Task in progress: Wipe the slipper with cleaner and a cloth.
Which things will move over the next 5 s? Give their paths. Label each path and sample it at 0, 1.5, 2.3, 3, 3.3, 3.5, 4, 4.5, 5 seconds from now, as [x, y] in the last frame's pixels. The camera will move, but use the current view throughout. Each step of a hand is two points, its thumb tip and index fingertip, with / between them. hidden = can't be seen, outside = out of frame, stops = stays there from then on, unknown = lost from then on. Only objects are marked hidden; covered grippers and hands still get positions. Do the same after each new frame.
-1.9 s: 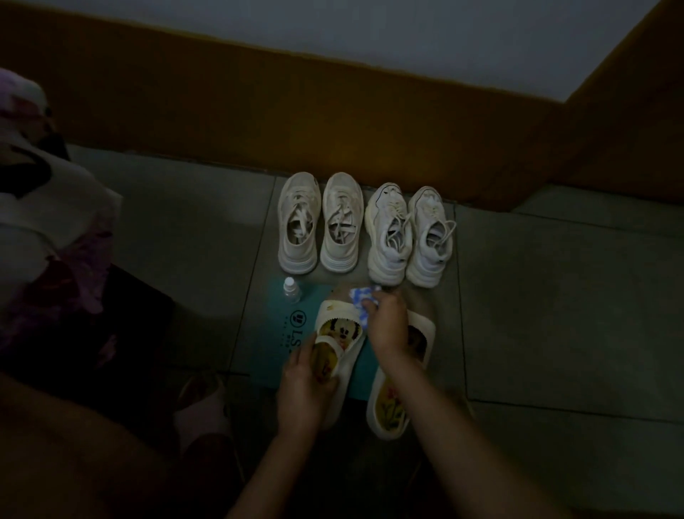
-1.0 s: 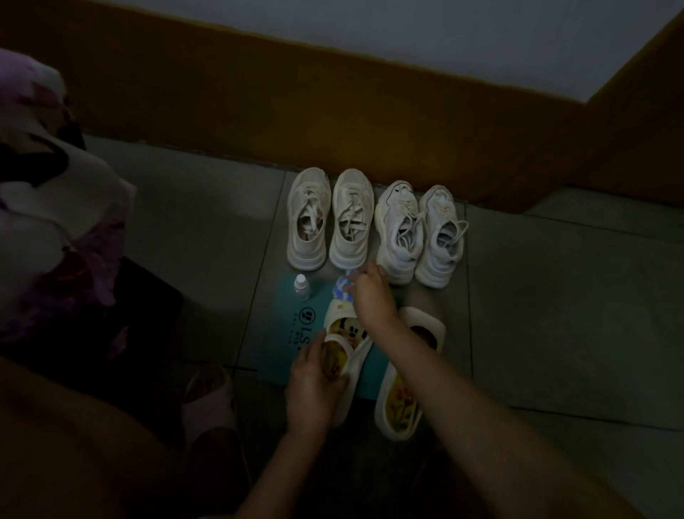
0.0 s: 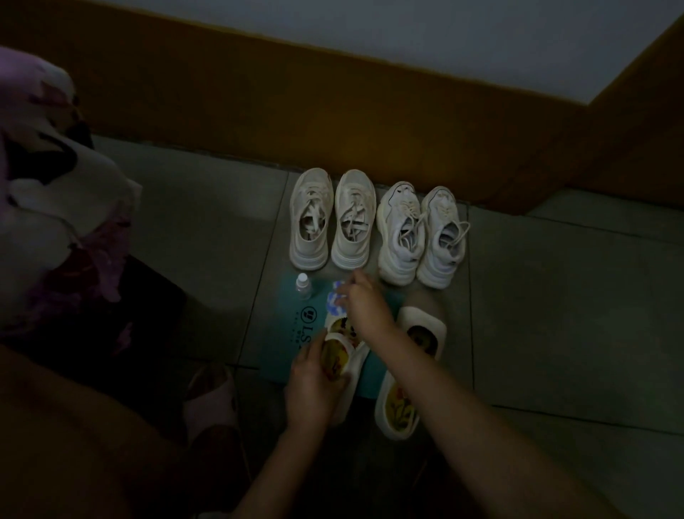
blue and white cloth: [337, 299] [332, 298] [369, 285] [350, 346] [344, 382] [336, 409] [369, 389] [353, 340] [306, 333]
white strap slipper with cartoon insole: [342, 353] [341, 355] [339, 351] [333, 350] [334, 348] [336, 348] [345, 347] [337, 370] [337, 370]
left hand: [351, 372]/[323, 325] [351, 372]/[322, 327] [339, 375]/[323, 333] [331, 376]/[316, 334] [329, 376]/[314, 334] [333, 375]/[317, 335] [347, 379]/[325, 332] [344, 310]/[346, 297] [300, 325]/[301, 314]
right hand: [344, 296]/[338, 299] [343, 291]/[338, 290] [374, 289]/[375, 278] [350, 355]/[354, 331] [347, 393]/[351, 365] [335, 422]/[336, 398] [370, 384]/[372, 367] [355, 335]/[359, 327] [333, 323]/[345, 308]

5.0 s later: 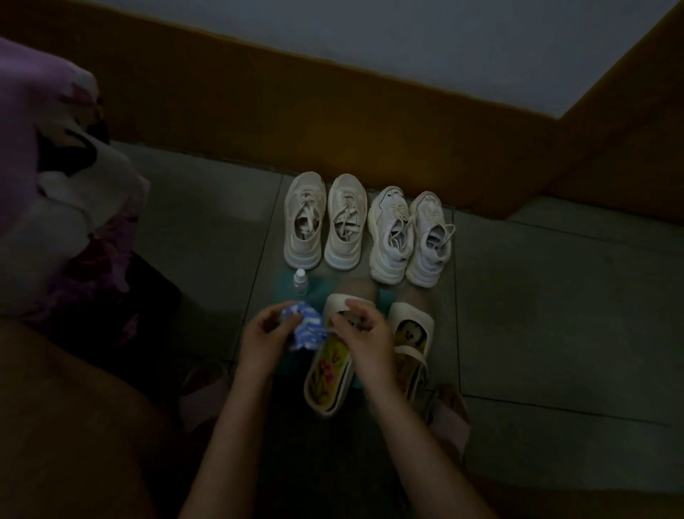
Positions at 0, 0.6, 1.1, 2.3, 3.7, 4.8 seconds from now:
blue and white cloth: [305, 325] [286, 334] [343, 290] [333, 331] [333, 439] [294, 340]
white strap slipper with cartoon insole: [335, 353] [334, 341] [351, 353] [349, 351] stops
left hand: [299, 317]/[300, 308] [281, 325]/[271, 316] [341, 281]/[341, 271] [323, 328]/[327, 317] [336, 436]/[338, 431] [334, 364]/[320, 368]
right hand: [330, 315]/[341, 302] [311, 333]/[371, 298] [334, 342]/[376, 307] [344, 343]/[369, 310] [338, 341]/[366, 310] [349, 374]/[353, 364]

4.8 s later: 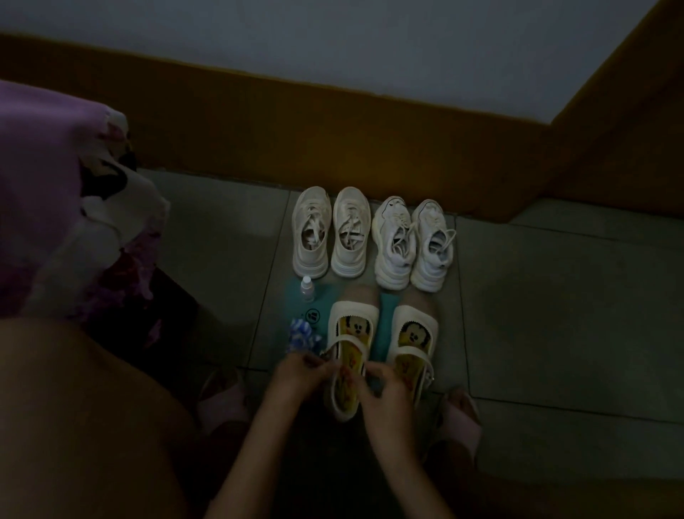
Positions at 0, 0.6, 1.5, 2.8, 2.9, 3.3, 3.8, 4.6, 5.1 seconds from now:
left hand: [340, 364]/[328, 369] [337, 385]/[334, 378] [332, 399]/[327, 391] [317, 387]/[318, 388] [316, 385]/[318, 387] [315, 385]/[320, 390] [319, 380]/[319, 387] [386, 369]/[382, 365] [397, 386]/[390, 379]
right hand: [353, 372]/[358, 363] [353, 396]/[354, 400] [341, 397]/[346, 397] [339, 391]/[344, 402] [340, 390]/[345, 403] [342, 396]/[351, 402] [336, 387]/[347, 395] [422, 393]/[424, 393] [411, 392]/[409, 400]

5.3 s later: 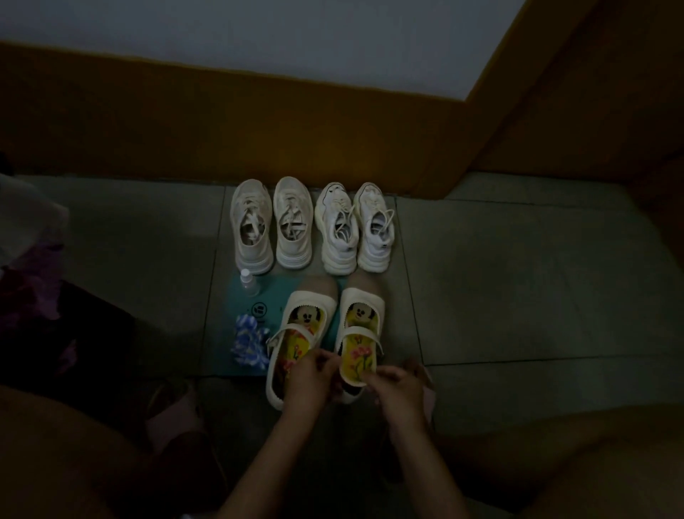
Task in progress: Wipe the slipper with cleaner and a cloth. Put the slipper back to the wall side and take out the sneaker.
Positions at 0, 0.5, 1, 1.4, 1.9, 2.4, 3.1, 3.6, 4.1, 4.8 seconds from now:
white strap slipper with cartoon insole: [300, 335] [300, 335] [300, 335] [300, 335] [304, 324] [305, 322] [368, 242] [411, 202] [406, 224] [408, 228]
white strap slipper with cartoon insole: [359, 336] [359, 335] [358, 335] [358, 334] [358, 333] [358, 331] [413, 266] [461, 220] [447, 234] [442, 230]
left hand: [337, 359]/[337, 359] [338, 364]/[336, 357] [341, 366]/[338, 357] [340, 364]/[337, 355] [322, 347]/[284, 309] [322, 341]/[280, 308] [386, 252]/[343, 230] [432, 205]/[393, 193] [426, 224]/[394, 214] [420, 206]/[412, 207]
right hand: [362, 374]/[367, 371] [357, 376]/[360, 371] [357, 374]/[386, 360] [349, 369]/[370, 364] [343, 327]/[392, 321] [334, 337]/[383, 316] [399, 267]/[430, 254] [455, 217]/[475, 209] [441, 230]/[461, 223] [437, 216]/[458, 207]

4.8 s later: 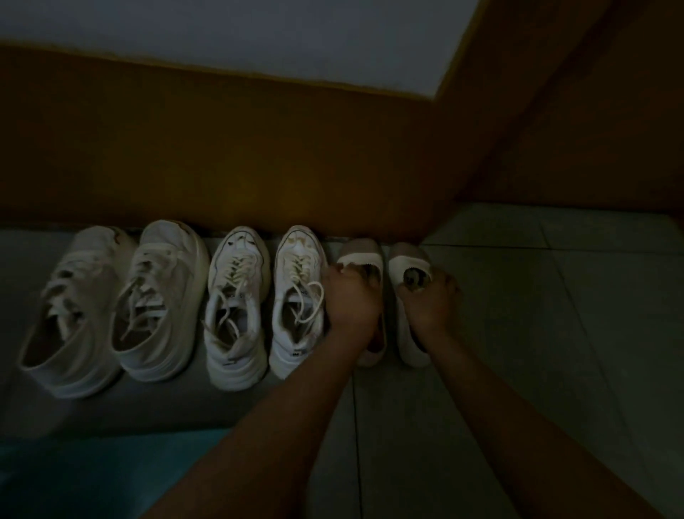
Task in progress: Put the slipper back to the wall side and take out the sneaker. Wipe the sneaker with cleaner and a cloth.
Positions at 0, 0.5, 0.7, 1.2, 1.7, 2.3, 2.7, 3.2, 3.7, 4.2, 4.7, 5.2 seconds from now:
chunky white sneaker with dark trim: [236, 308] [235, 300] [236, 303] [225, 285] [38, 511] outside outside outside stops
chunky white sneaker with dark trim: [297, 300] [298, 300] [299, 301] [307, 297] [232, 462] outside outside outside stops
small clear spray bottle: outside outside outside outside outside outside outside outside outside outside [96, 434] [160, 421]
left hand: [368, 272]/[357, 271] [265, 290]/[215, 271] [267, 291]/[213, 272] [236, 277]/[206, 253] outside/[2, 448] outside outside outside outside outside outside outside
right hand: [400, 284]/[434, 267] [261, 287]/[320, 265] [261, 291]/[324, 275] [284, 286]/[320, 279] [156, 502]/[216, 468] outside outside outside/[31, 451] outside outside [131, 373]/[76, 389] [165, 382]/[151, 380]

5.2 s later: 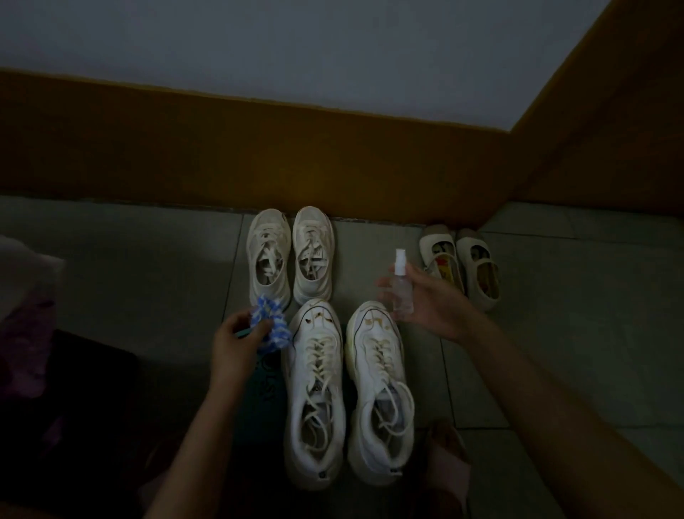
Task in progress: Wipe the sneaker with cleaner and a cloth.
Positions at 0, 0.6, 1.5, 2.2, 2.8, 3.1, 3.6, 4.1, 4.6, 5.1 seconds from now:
blue and white cloth: [269, 324] [266, 326] [267, 328] [266, 330] [262, 330] [258, 332] [258, 334] [258, 337] [256, 335] [198, 333]
small clear spray bottle: [402, 284] [395, 288] [387, 293] [420, 309] [375, 283] [326, 288] [325, 293] [350, 291] [349, 286] [252, 320]
left hand: [271, 320]/[264, 310] [266, 323]/[258, 312] [266, 325]/[260, 314] [265, 327]/[259, 317] [261, 329]/[254, 318] [256, 330]/[250, 320] [256, 333]/[248, 323] [256, 334]/[250, 324] [253, 334]/[248, 326] [191, 333]/[183, 327]
right hand: [403, 267]/[384, 272] [381, 282]/[387, 305] [371, 288]/[388, 299] [404, 298]/[414, 320] [353, 274]/[362, 292] [305, 286]/[324, 297] [303, 287]/[327, 303] [329, 286]/[349, 301] [325, 275]/[347, 299] [245, 330]/[251, 322]

